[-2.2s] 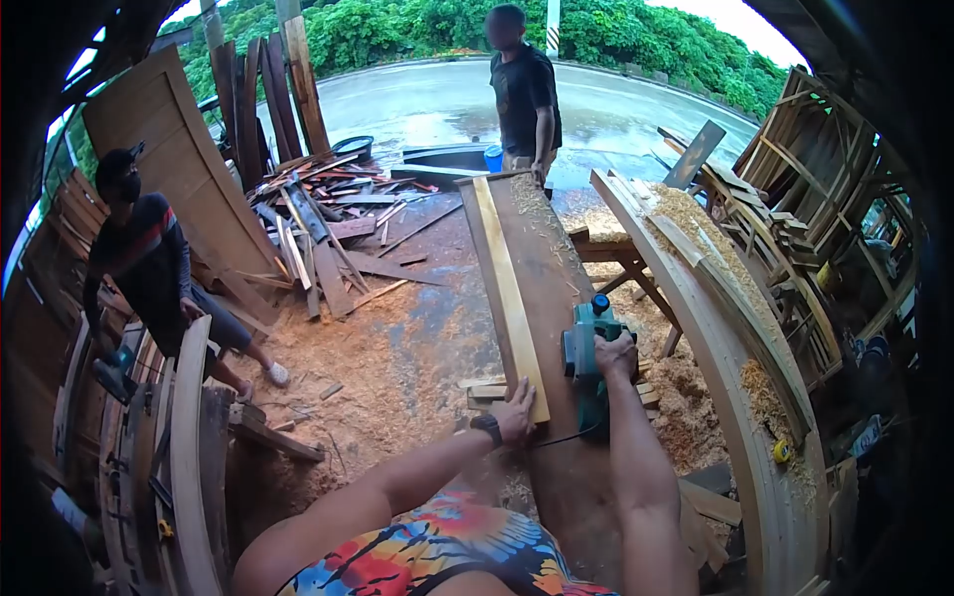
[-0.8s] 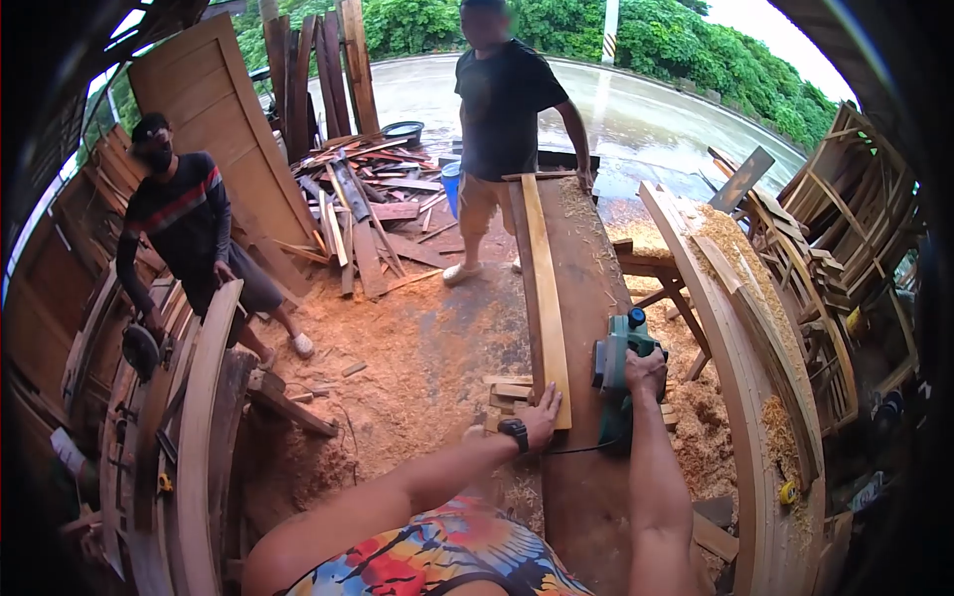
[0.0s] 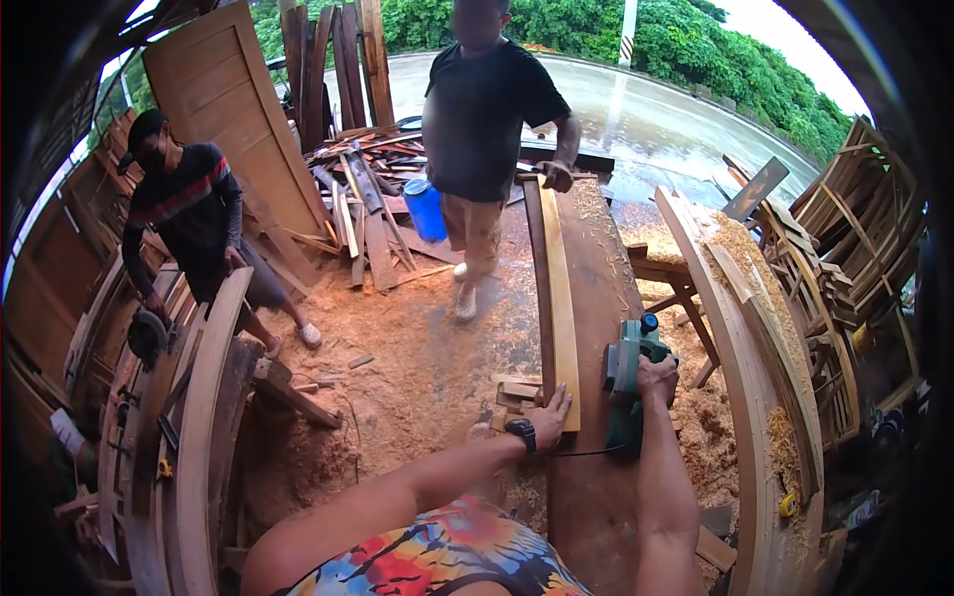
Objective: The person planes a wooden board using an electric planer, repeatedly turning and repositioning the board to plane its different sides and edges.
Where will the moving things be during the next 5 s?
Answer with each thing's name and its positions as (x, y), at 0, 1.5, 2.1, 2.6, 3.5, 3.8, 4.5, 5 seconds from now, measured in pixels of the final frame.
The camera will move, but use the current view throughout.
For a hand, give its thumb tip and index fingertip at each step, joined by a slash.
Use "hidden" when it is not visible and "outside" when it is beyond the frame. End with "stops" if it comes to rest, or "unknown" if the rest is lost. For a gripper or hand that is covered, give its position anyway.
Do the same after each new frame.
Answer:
left hand: (555, 429)/(567, 394) (554, 426)/(566, 394) (568, 429)/(560, 386) (545, 353)/(554, 370) (548, 349)/(567, 360) (551, 350)/(570, 360) (571, 344)/(571, 353) (604, 366)/(597, 386)
right hand: (645, 357)/(658, 357) (642, 355)/(658, 355) (641, 354)/(658, 359) (645, 354)/(656, 358) (683, 476)/(666, 503) (685, 477)/(667, 505) (674, 473)/(666, 476) (683, 478)/(671, 495)

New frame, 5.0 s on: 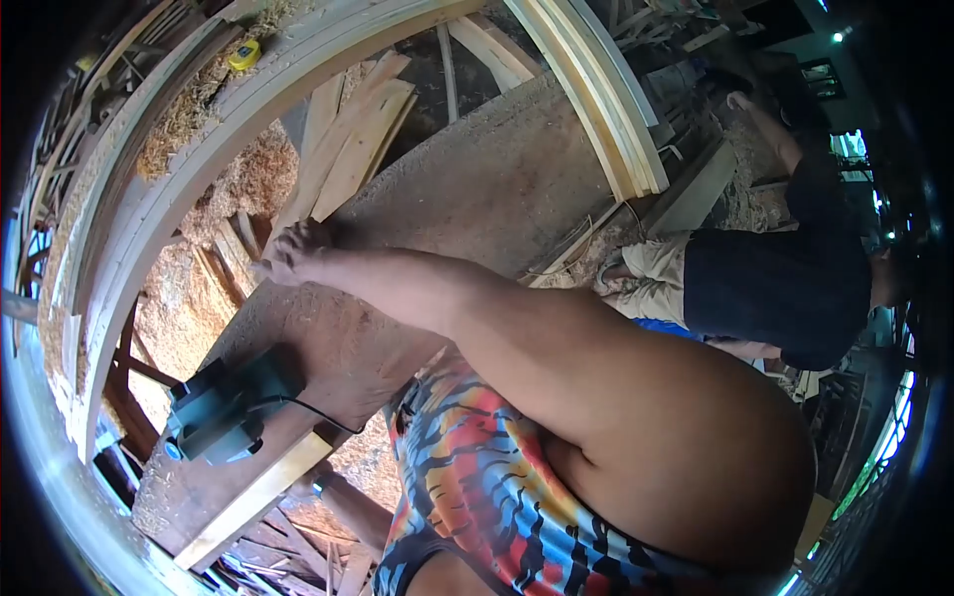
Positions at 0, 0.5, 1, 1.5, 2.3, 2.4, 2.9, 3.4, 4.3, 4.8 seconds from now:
teal electric planer: (227, 410) (227, 410) (227, 410) (211, 411) (337, 421) (341, 422) (340, 422) (335, 427) (320, 440) (277, 488)
long pale wooden board: (256, 499) (256, 499) (256, 499) (256, 499) (256, 499) (256, 499) (248, 476) (254, 472) (250, 474) (225, 475)
left hand: (237, 436)/(252, 410) (235, 449)/(253, 417) (279, 480)/(295, 442) (384, 491)/(395, 485) (309, 497)/(298, 504) (299, 497)/(288, 504) (242, 493)/(225, 509) (235, 513)/(219, 532) (234, 512)/(219, 530) (236, 498)/(222, 505)
right hand: (254, 267)/(280, 246) (276, 293)/(277, 263) (286, 364)/(269, 335) (203, 440)/(202, 428) (348, 478)/(343, 453) (353, 479)/(349, 453) (365, 472)/(357, 447) (357, 478)/(343, 459) (340, 493)/(329, 471) (287, 537)/(278, 518)

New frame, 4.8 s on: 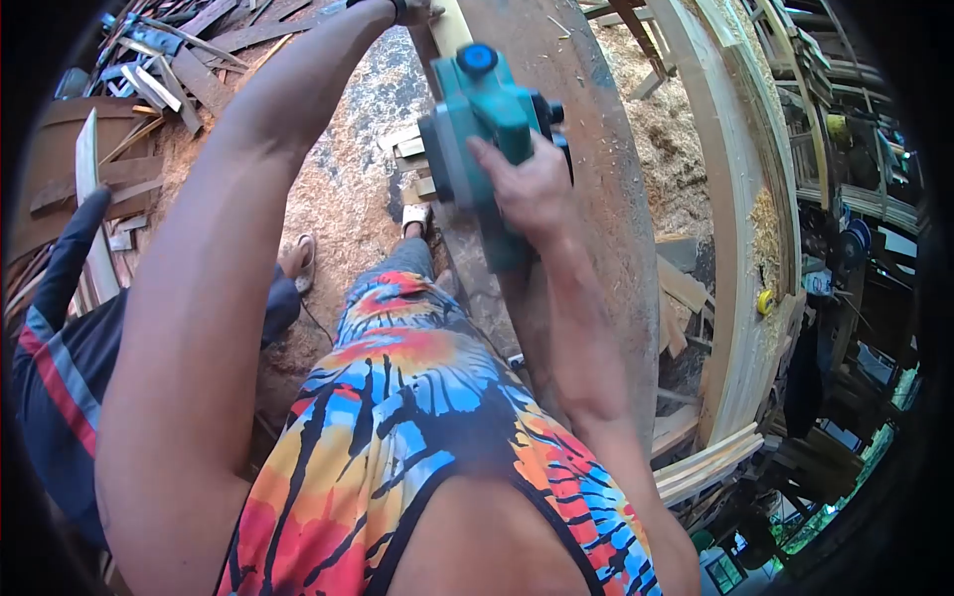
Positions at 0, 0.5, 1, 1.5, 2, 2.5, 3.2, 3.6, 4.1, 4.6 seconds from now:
teal electric planer: (486, 142) (536, 284) (534, 283) (528, 251) (505, 188) (474, 96) outside outside outside (489, 2)
long pale wooden board: (452, 27) (472, 89) (473, 91) (468, 77) outside stops
left hand: (426, 23)/outside (441, 16)/outside (442, 16)/outside (443, 17)/outside (431, 17)/outside (486, 297)/(495, 269) (376, 133)/(370, 139) (368, 79)/(364, 91) (361, 46)/(356, 61) (345, 163)/(351, 166)
right hand: (472, 146)/(487, 141) (529, 332)/(541, 316) (528, 331)/(543, 324) (524, 302)/(536, 285) (495, 215)/(507, 201) (454, 89)/(466, 96) outside outside unknown

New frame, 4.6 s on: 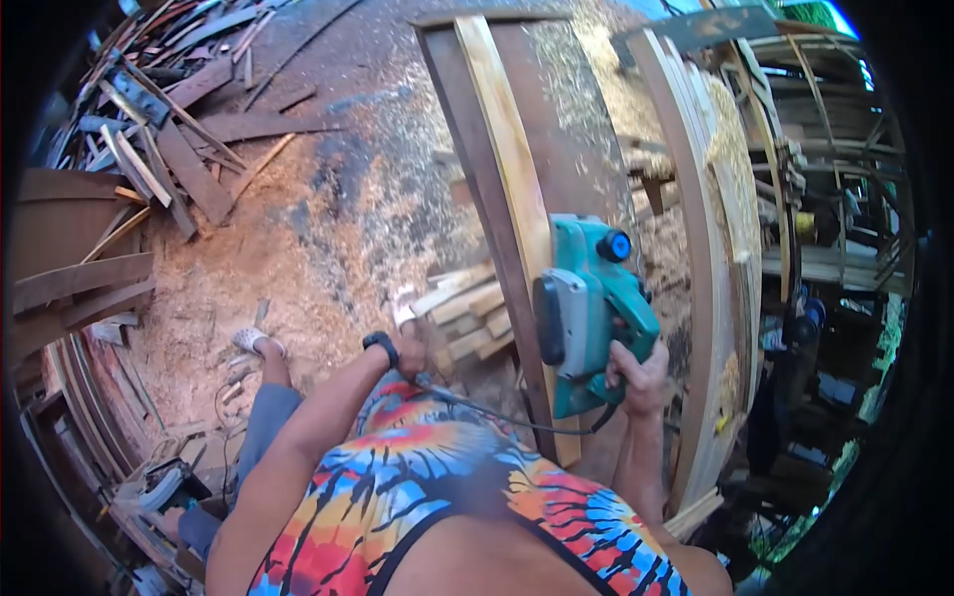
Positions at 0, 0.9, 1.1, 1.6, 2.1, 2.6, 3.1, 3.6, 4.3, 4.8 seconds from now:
teal electric planer: (593, 313) (623, 471) stops
long pale wooden board: (526, 216) (527, 291) (530, 284) (536, 337) (593, 312) (617, 301) (613, 298) (629, 281) (660, 268) (588, 369)
left hand: (415, 376)/(417, 374) (563, 425)/(535, 398) (576, 429)/(522, 403) (579, 484)/(565, 460) (646, 582)/(657, 559) (663, 586)/(673, 565) (662, 585)/(674, 566) (673, 577)/(686, 552) (691, 579)/(702, 555) (620, 520)/(619, 486)
right hand: (614, 344)/(618, 322) (633, 475)/(636, 465) (630, 470)/(635, 460) stops

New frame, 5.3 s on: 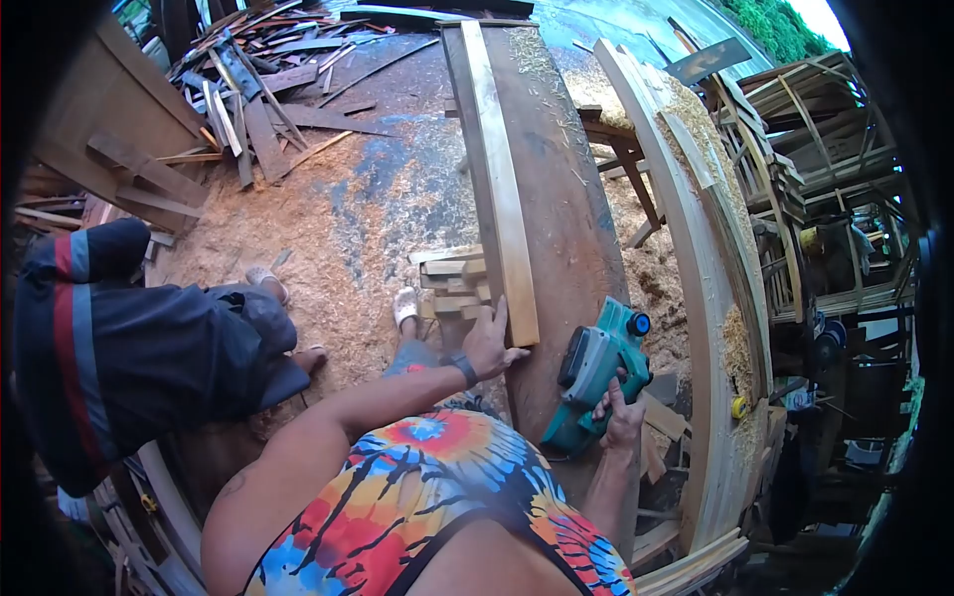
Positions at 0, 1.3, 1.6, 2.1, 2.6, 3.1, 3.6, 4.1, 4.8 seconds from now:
teal electric planer: (601, 372) (482, 74) (477, 38) (474, 25) (503, 139) (492, 109) (477, 38) (476, 18) (599, 325)
long pale wooden board: (501, 179) (478, 5) (478, 5) (478, 5) (478, 5) (478, 5) (478, 5) (478, 5) (496, 126)
left hand: (521, 352)/(499, 293) (420, 234)/(418, 242) (437, 210)/(430, 218) (427, 210)/(426, 214) (417, 266)/(430, 253) (413, 244)/(414, 244) (413, 232)/(414, 237) (413, 203)/(423, 211) (521, 232)/(480, 205)
right hand: (614, 378)/(617, 369) (483, 71)/(489, 96) (475, 37)/(481, 52) (492, 8)/(481, 31) (518, 130)/(509, 174) (497, 99)/(494, 140) (480, 27)/(482, 56) outside/(475, 12) (607, 331)/(613, 333)

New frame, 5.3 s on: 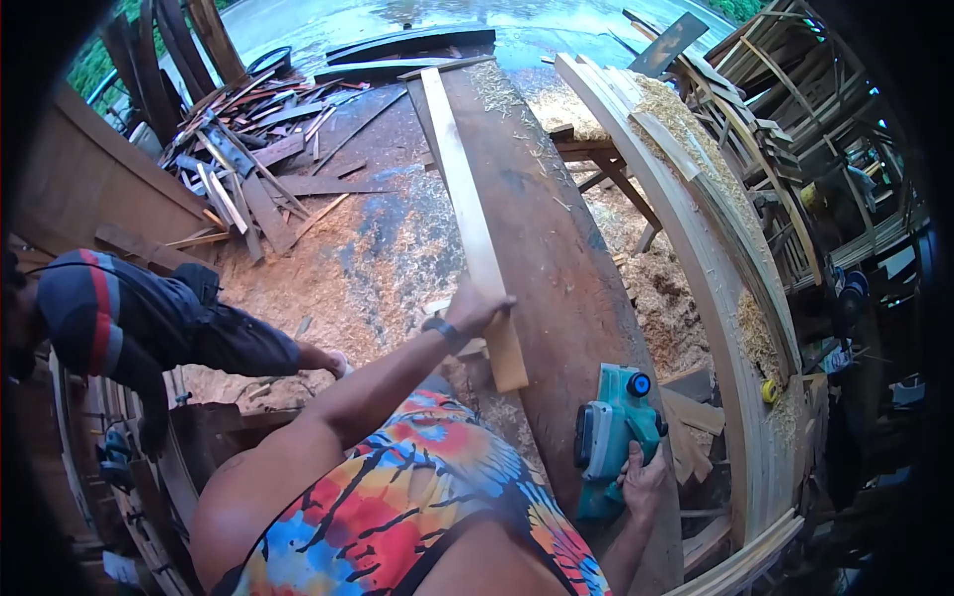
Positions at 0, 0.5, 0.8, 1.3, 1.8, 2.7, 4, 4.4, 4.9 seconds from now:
teal electric planer: (617, 435) (620, 441) (621, 442) (620, 446) (620, 443) (620, 443) (529, 293) (465, 189) (457, 161)
long pale wooden board: (473, 223) (508, 117) (504, 110) (502, 106) (471, 116) (443, 120) (497, 238) stops
left hand: (512, 297)/(490, 291) (442, 227)/(534, 161) (428, 231)/(521, 169) (425, 232)/(507, 172) (404, 237)/(471, 181) (342, 249)/(433, 175) (481, 390)/(488, 390) (438, 368)/(447, 370) (425, 311)/(425, 320)
right hand: (635, 439)/(643, 435) (638, 437)/(646, 438) (637, 436)/(643, 438) (636, 437)/(643, 436) (636, 437)/(641, 443) (634, 438)/(640, 443) (566, 288)/(552, 307) (473, 187)/(483, 216) (454, 162)/(470, 188)

